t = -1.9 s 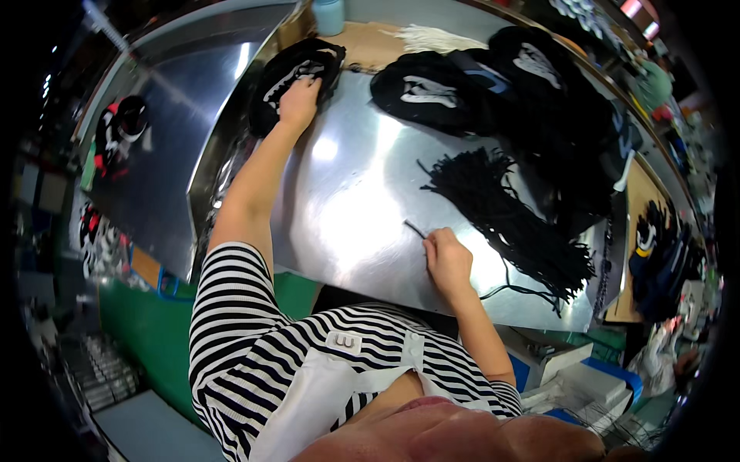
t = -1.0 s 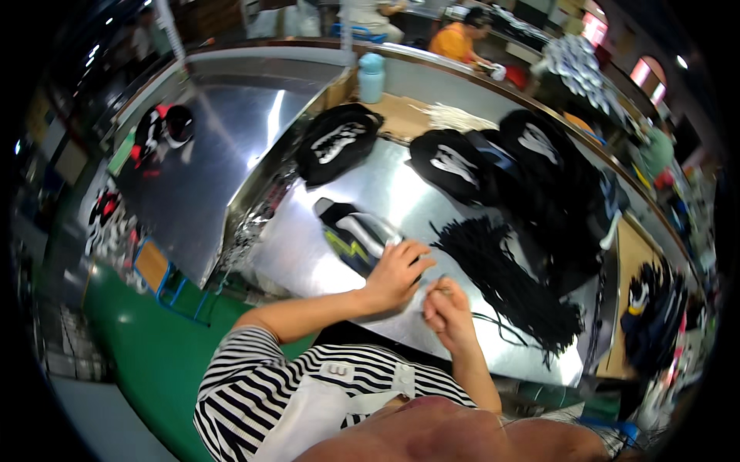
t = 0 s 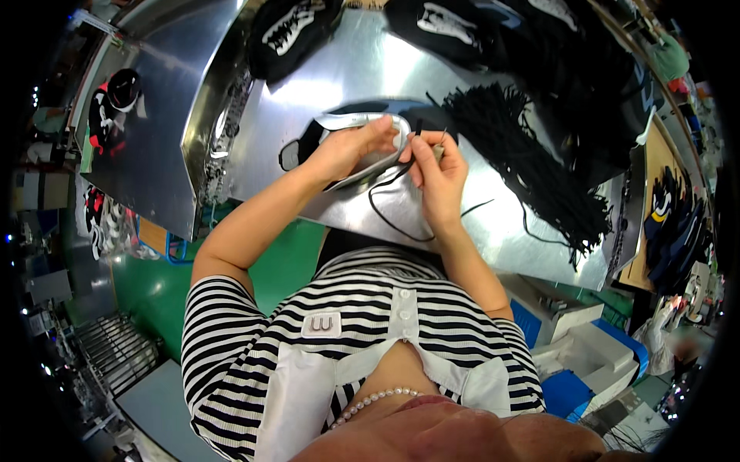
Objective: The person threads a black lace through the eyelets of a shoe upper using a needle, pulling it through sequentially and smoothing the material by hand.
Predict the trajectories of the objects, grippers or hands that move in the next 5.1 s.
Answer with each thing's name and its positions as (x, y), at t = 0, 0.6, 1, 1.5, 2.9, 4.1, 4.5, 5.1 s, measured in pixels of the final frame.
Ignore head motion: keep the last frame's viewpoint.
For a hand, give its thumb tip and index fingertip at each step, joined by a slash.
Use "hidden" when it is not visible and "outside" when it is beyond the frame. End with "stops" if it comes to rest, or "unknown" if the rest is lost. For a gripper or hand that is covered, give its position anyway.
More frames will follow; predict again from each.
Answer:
black shoe upper with blue and yellow markings: (364, 136) (386, 149) (384, 148) (366, 177) (400, 103) (381, 154) (386, 166) (393, 169)
black shoelace: (390, 224) (405, 243) (405, 243) (471, 212) (453, 223) (435, 209) (420, 220) (413, 217)
lacing needle with handle: (437, 151) (439, 170) (439, 174) hidden (465, 157) (469, 257) (450, 176) (437, 201)
left hand: (380, 119)/(396, 128) (409, 151)/(413, 152) (407, 156)/(410, 152) (385, 175)/(386, 158) (405, 142)/(412, 121) (380, 169)/(386, 155) (402, 185)/(403, 169) (414, 173)/(402, 168)
right hand: (416, 139)/(410, 141) (417, 163)/(419, 168) (426, 172)/(427, 163) (406, 176)/(412, 165) (437, 145)/(455, 133) (452, 263)/(452, 255) (428, 169)/(431, 159) (427, 202)/(435, 192)

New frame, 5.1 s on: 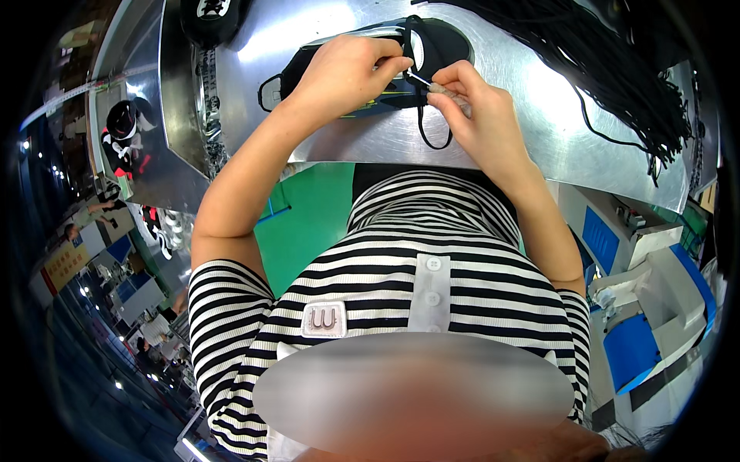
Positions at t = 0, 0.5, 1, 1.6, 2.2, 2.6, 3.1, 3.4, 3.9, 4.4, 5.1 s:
black shoe upper with blue and yellow markings: (379, 69) (381, 70) (391, 66) (363, 71) (350, 92) (350, 100) (366, 63) (387, 45) (384, 54) (389, 50) (391, 70)
black shoelace: (424, 121) (427, 119) (434, 120) (430, 119) (428, 140) (420, 138) (267, 50) (280, 24) (399, 41) (438, 92) (434, 76)
lacing needle with handle: (445, 94) (438, 88) (439, 83) (503, 49) (501, 68) (490, 71) (525, 56) (525, 54) (475, 48) (541, 33) (460, 40)
left hand: (405, 65)/(391, 64) (409, 72)/(401, 65) (410, 77)/(411, 65) (391, 101)/(401, 86) (403, 99)/(406, 102) (401, 97)/(405, 92) (170, 74)/(171, 71) (211, 33)/(212, 29) (353, 36)/(355, 37) (407, 95)/(403, 86) (385, 14)/(396, 66)
right hand: (432, 97)/(439, 82) (431, 92)/(439, 81) (433, 87)/(445, 74) (471, 59)/(489, 41) (461, 72)/(487, 49) (451, 79)/(467, 54) (487, 50)/(502, 38) (494, 49)/(506, 40) (443, 47)/(474, 55) (518, 22)/(504, 15) (427, 43)/(436, 31)

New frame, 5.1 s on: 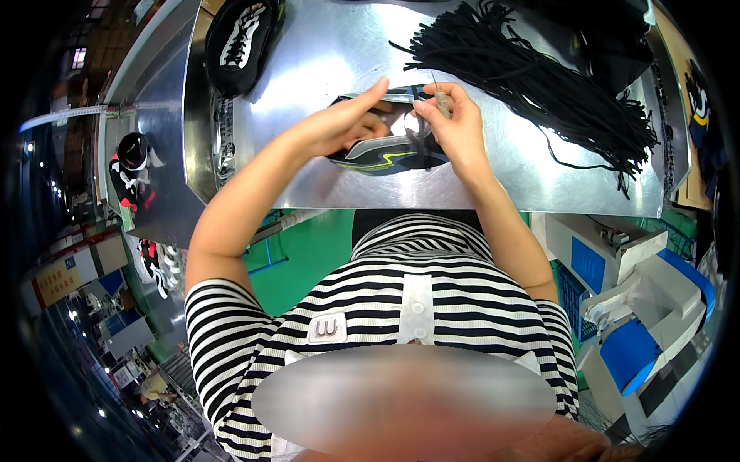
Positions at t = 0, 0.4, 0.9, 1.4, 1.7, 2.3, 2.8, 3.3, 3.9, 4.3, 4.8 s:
black shoe upper with blue and yellow markings: (387, 129) (383, 120) (390, 118) (386, 122) (390, 128) (402, 132) (386, 124) (391, 124) (395, 123) (395, 142) (393, 149)
black shoelace: (422, 133) (418, 144) (420, 140) (425, 145) (425, 156) (429, 137) (422, 125) (410, 118) (417, 115) (419, 136) (422, 150)
lacing needle with handle: (442, 100) (432, 113) (444, 118) (434, 117) (431, 102) (425, 78) (437, 71) (423, 142) (421, 139) (459, 137) (443, 128)
left hand: (382, 81)/(390, 125) (404, 111)/(400, 118) (406, 116)/(400, 118) (409, 126)/(407, 131) (400, 125)/(399, 139) (360, 150)/(382, 137) (393, 149)/(392, 141) (393, 135)/(383, 117) (397, 138)/(398, 121) (398, 157)/(394, 152) (400, 176)/(403, 169)
right hand: (415, 104)/(423, 94) (408, 117)/(422, 96) (432, 121)/(438, 114) (429, 121)/(435, 117) (444, 117)/(450, 115) (427, 83)/(424, 79) (435, 77)/(431, 69) (418, 146)/(424, 138) (421, 146)/(429, 141) (446, 144)/(450, 134) (421, 139)/(414, 119)

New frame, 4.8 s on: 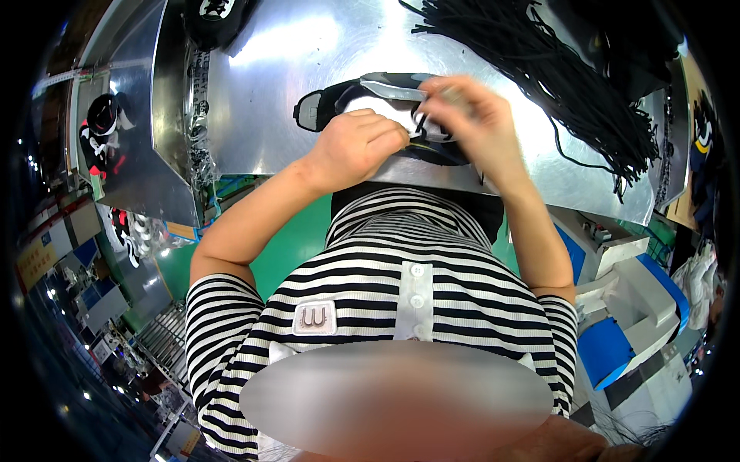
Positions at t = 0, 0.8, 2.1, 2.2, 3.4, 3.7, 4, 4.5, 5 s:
black shoe upper with blue and yellow markings: (395, 118) (396, 123) (410, 107) (411, 109) (395, 87) (412, 76) (406, 74) (400, 98) (403, 94)
black shoelace: (428, 122) (416, 129) (429, 109) (431, 112) (422, 101) (437, 90) (429, 117) (435, 89) (442, 79)
lacing needle with handle: (456, 102) (443, 102) (470, 96) (466, 98) (464, 116) (464, 120) (435, 179) (472, 90) (461, 130)
left hand: (397, 147)/(403, 140) (403, 117)/(398, 90) (394, 101)/(398, 73) (394, 104)/(398, 77) (401, 100)/(401, 82) (426, 116)/(423, 98) (416, 100)/(410, 82) (420, 120)/(414, 97) (432, 115)/(410, 96)
right hand: (429, 111)/(423, 87) (431, 110)/(433, 96) (455, 101)/(468, 86) (449, 101)/(464, 89) (415, 227)/(416, 208) (440, 111)/(443, 111) (415, 189)/(419, 186) (445, 83)/(446, 76) (449, 128)/(457, 120)

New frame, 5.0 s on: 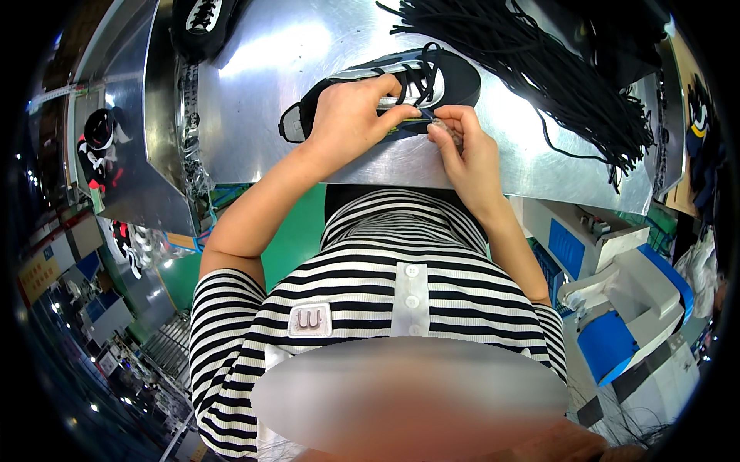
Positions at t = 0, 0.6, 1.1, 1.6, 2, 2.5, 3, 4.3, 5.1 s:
black shoe upper with blue and yellow markings: (384, 96) (387, 100) (391, 100) (394, 105) (400, 120) (391, 117) (396, 134) (383, 98) (374, 105)
black shoelace: (422, 79) (421, 101) (418, 118) (423, 126) (425, 124) (408, 151) (463, 109) (408, 97) (408, 110)
lacing needle with handle: (444, 128) (434, 130) (422, 136) (421, 143) (420, 131) (418, 116) (614, 49) (441, 78) (443, 92)
left hand: (413, 115)/(392, 98) (416, 133)/(402, 119) (402, 136)/(392, 125) (400, 137)/(408, 124) (399, 145)/(410, 134) (390, 143)/(400, 132) (392, 155)/(404, 148) (399, 92)/(385, 75) (403, 100)/(386, 83)
right hand: (431, 127)/(440, 118) (429, 129)/(439, 124) (419, 138)/(432, 132) (417, 139)/(429, 135) (424, 151)/(440, 141) (417, 124)/(418, 115) (578, 23)/(577, 0) (419, 85)/(418, 78) (430, 102)/(431, 83)

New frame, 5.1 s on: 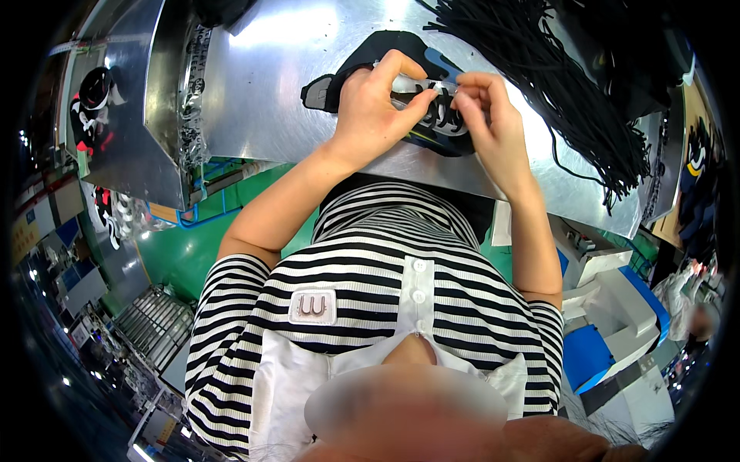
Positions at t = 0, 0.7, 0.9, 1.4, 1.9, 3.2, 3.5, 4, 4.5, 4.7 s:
black shoe upper with blue and yellow markings: (399, 96) (411, 106) (404, 108) (409, 112) (421, 100) (418, 82) (414, 88) (415, 86) (420, 91) (424, 104)
black shoelace: (432, 106) (432, 123) (426, 126) (440, 108) (436, 86) (433, 77) (433, 77) (438, 77) (441, 87) (449, 106)
lacing needle with handle: (469, 95) (484, 92) (487, 92) (497, 91) hidden (444, 114) (467, 91) (447, 121) (441, 114) (461, 131)
left hand: (429, 96)/(416, 77) (423, 114)/(424, 96) (414, 108)/(421, 83) (417, 112)/(419, 82) (422, 73)/(428, 73) (395, 100)/(399, 73) (409, 112)/(408, 85) (416, 98)/(414, 78) (418, 118)/(429, 103) (416, 123)/(427, 105)
right hand: (456, 102)/(459, 83) (435, 109)/(448, 92) (438, 107)/(444, 86) (473, 81)/(478, 69) (444, 102)/(440, 82) (418, 104)/(425, 104) (437, 78)/(438, 82) (437, 119)/(446, 119) (428, 108)/(435, 114) (461, 124)/(463, 127)

